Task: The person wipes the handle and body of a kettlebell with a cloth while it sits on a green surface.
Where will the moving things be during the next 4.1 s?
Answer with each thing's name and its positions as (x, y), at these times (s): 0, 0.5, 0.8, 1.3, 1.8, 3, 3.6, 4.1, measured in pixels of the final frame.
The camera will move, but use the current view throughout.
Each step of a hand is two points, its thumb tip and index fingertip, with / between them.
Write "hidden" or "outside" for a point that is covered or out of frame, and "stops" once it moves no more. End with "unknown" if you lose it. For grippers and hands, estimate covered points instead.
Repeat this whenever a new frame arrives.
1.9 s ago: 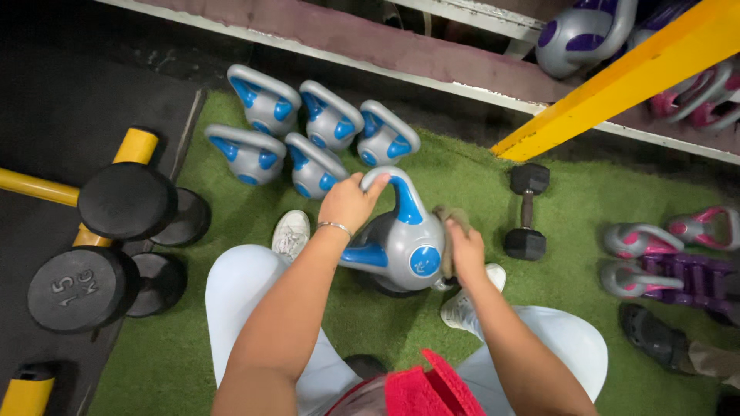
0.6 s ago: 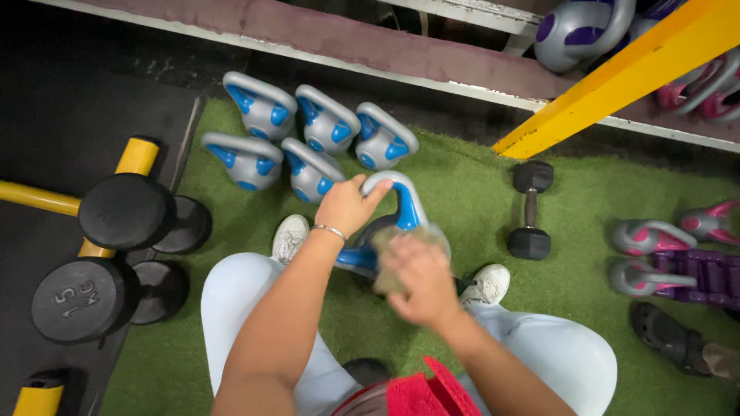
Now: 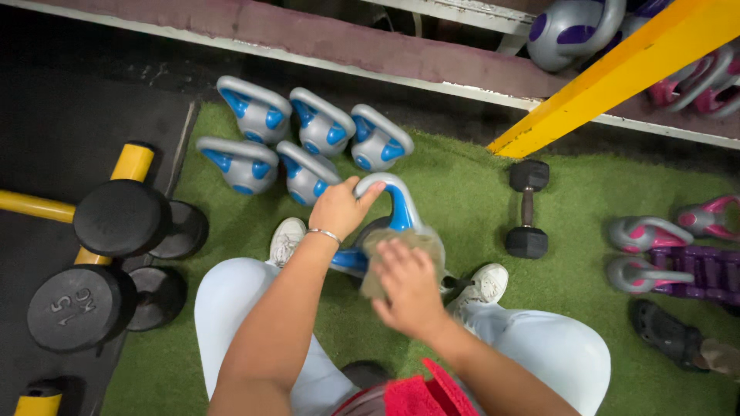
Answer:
gray and blue kettlebell: (387, 240) (392, 243) (384, 244) (391, 245) (381, 245) (416, 270) (415, 269) (422, 273)
olive-brown cloth: (399, 252) (447, 250) (416, 248) (439, 242) (407, 245) (445, 236) (442, 235) (435, 213)
left hand: (383, 186)/(360, 186) (375, 182)/(352, 183) (377, 182)/(353, 182) (378, 185)/(353, 183) (381, 188)/(358, 185) (416, 252)/(404, 237) (416, 250)/(403, 239) (434, 255)/(430, 254)
right hand: (374, 295)/(373, 265) (443, 224)/(438, 230) (407, 271)/(410, 238) (446, 224)/(446, 225) (400, 268)/(404, 229) (445, 198)/(453, 217) (445, 197)/(446, 226) (442, 218)/(437, 194)

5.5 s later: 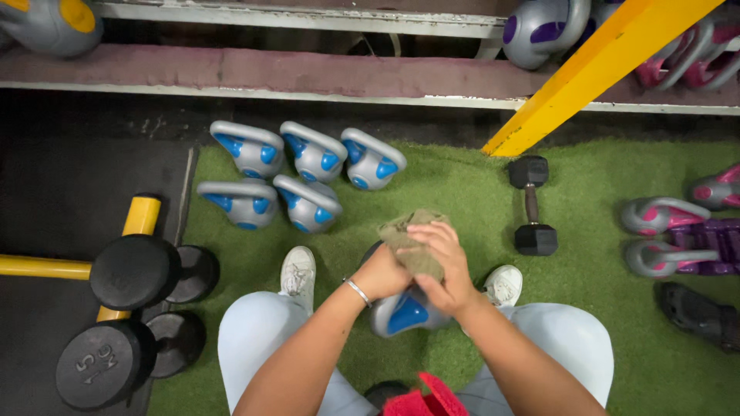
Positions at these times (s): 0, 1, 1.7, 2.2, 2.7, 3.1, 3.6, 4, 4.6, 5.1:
gray and blue kettlebell: (412, 300) (419, 289) (418, 287) (417, 296) (417, 285) (396, 269) (374, 269) (372, 273) (376, 273) (382, 278)
olive-brown cloth: (413, 240) (444, 248) (446, 249) (415, 230) (451, 257) (442, 262) (416, 268) (418, 277) (420, 268) (430, 273)
left hand: (424, 271)/(419, 269) (419, 272)/(413, 263) (414, 271)/(408, 262) (422, 270)/(417, 267) (412, 270)/(410, 260) (380, 238)/(365, 219) (354, 229)/(343, 216) (350, 230)/(343, 215) (352, 230)/(343, 215) (368, 235)/(361, 218)
right hand: (416, 277)/(405, 243) (449, 215)/(452, 239) (438, 217)/(444, 248) (428, 234)/(417, 214) (442, 227)/(453, 248) (431, 234)/(440, 253) (412, 267)/(414, 254) (418, 274)/(419, 259) (412, 257)/(412, 252) (419, 251)/(420, 262)

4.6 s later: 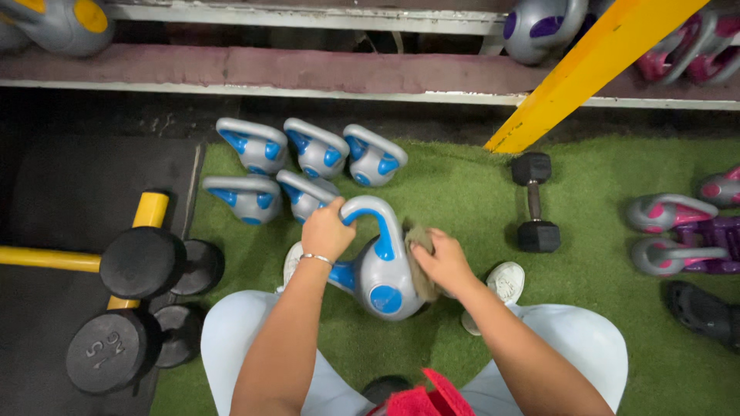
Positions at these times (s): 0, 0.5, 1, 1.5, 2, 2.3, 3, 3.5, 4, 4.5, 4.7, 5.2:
gray and blue kettlebell: (377, 266) (383, 270) (381, 266) (381, 260) (389, 271) (400, 282) (409, 271) (403, 255) (417, 252) (430, 250) (429, 256) (410, 268)
olive-brown cloth: (421, 261) (430, 266) (425, 268) (415, 270) (434, 267) (424, 239) (454, 261) (463, 257) (473, 268) (477, 266) (481, 260) (460, 253)
left hand: (354, 223)/(346, 209) (369, 228)/(363, 212) (363, 222)/(355, 204) (363, 221)/(354, 209) (372, 227)/(362, 215) (387, 241)/(380, 237) (403, 243)/(386, 223) (384, 218)/(342, 189) (386, 201)/(398, 228) (433, 274)/(411, 252) (426, 260)/(405, 258) (407, 237)/(388, 240)
right hand: (413, 250)/(413, 246) (419, 244)/(421, 256) (422, 250)/(424, 247) (400, 267)/(420, 247) (421, 231)/(426, 249) (435, 212)/(415, 210) (451, 229)/(452, 246) (467, 227)/(453, 234) (475, 247)/(458, 244) (481, 233)/(462, 237) (483, 234)/(471, 238) (454, 235)/(454, 241)

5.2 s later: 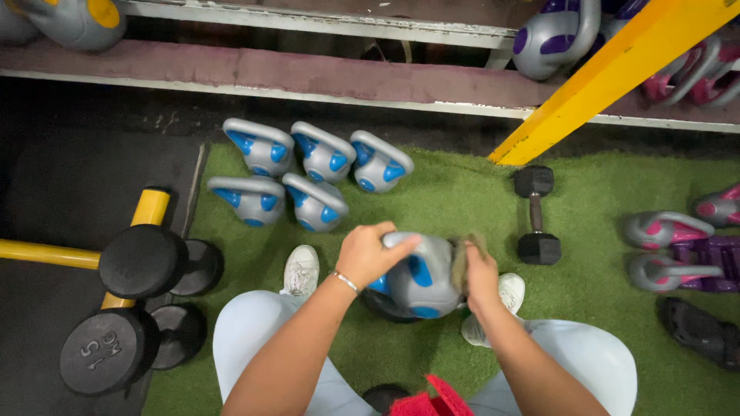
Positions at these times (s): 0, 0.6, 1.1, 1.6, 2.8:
gray and blue kettlebell: (416, 275) (412, 267) (402, 262) (412, 263) (429, 286)
olive-brown cloth: (464, 261) (450, 247) (432, 269) (464, 261) (444, 256)
left hand: (415, 243)/(395, 246) (415, 232)/(390, 232) (416, 224)/(389, 226) (417, 222)/(392, 221) (430, 282)/(417, 263)
right hand: (458, 243)/(458, 249) (448, 229)/(450, 233) (431, 272)/(440, 239) (460, 239)/(466, 253) (451, 240)/(438, 229)

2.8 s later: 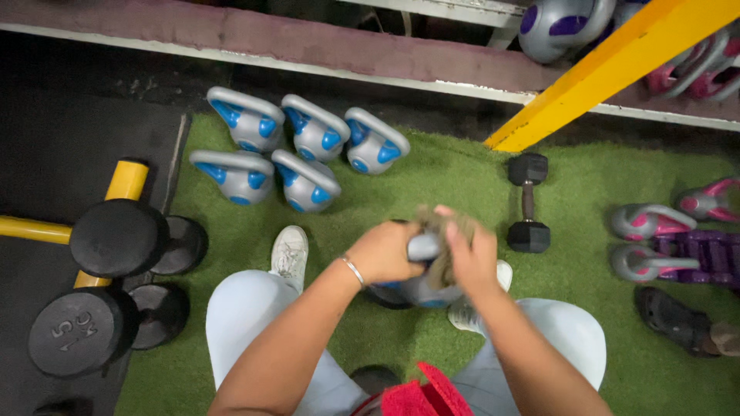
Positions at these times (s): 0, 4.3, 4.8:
gray and blue kettlebell: (425, 273) (420, 249) (398, 248)
olive-brown cloth: (443, 243) (458, 214) (433, 210)
left hand: (427, 268)/(414, 248) (350, 175)/(361, 181) unknown
right hand: (451, 226)/(438, 214) (433, 229)/(451, 227) (402, 230)/(423, 207)

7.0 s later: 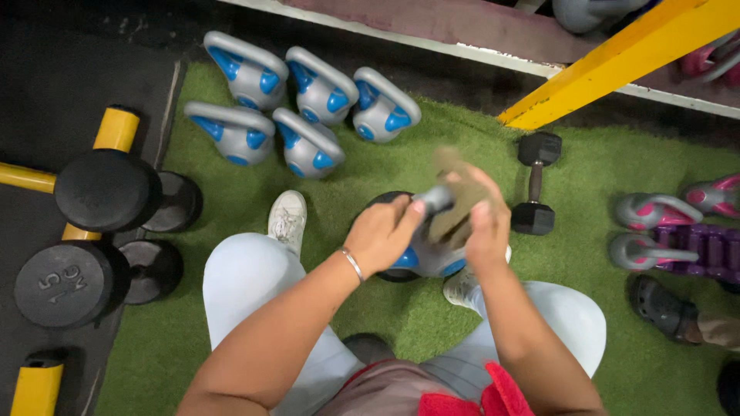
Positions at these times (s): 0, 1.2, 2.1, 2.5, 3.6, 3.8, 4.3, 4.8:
gray and blue kettlebell: (430, 240) (434, 230) (432, 245) (430, 258) (422, 252) (416, 241) (424, 246) (426, 250)
olive-brown cloth: (459, 202) (466, 208) (464, 177) (459, 209) (454, 205) (458, 215) (457, 194) (447, 169)
left hand: (420, 205)/(410, 221) (439, 185)/(433, 205) (438, 206)/(438, 216) (450, 246)/(452, 228) (420, 249)/(417, 222) (424, 225)/(409, 194) (419, 194)/(429, 218) (406, 189)/(436, 233)
right hand: (487, 198)/(467, 168) (481, 171)/(473, 194) (457, 191)/(463, 169) (447, 231)/(447, 200) (471, 176)/(451, 197) (454, 182)/(453, 190) (467, 182)/(456, 170) (439, 189)/(457, 158)

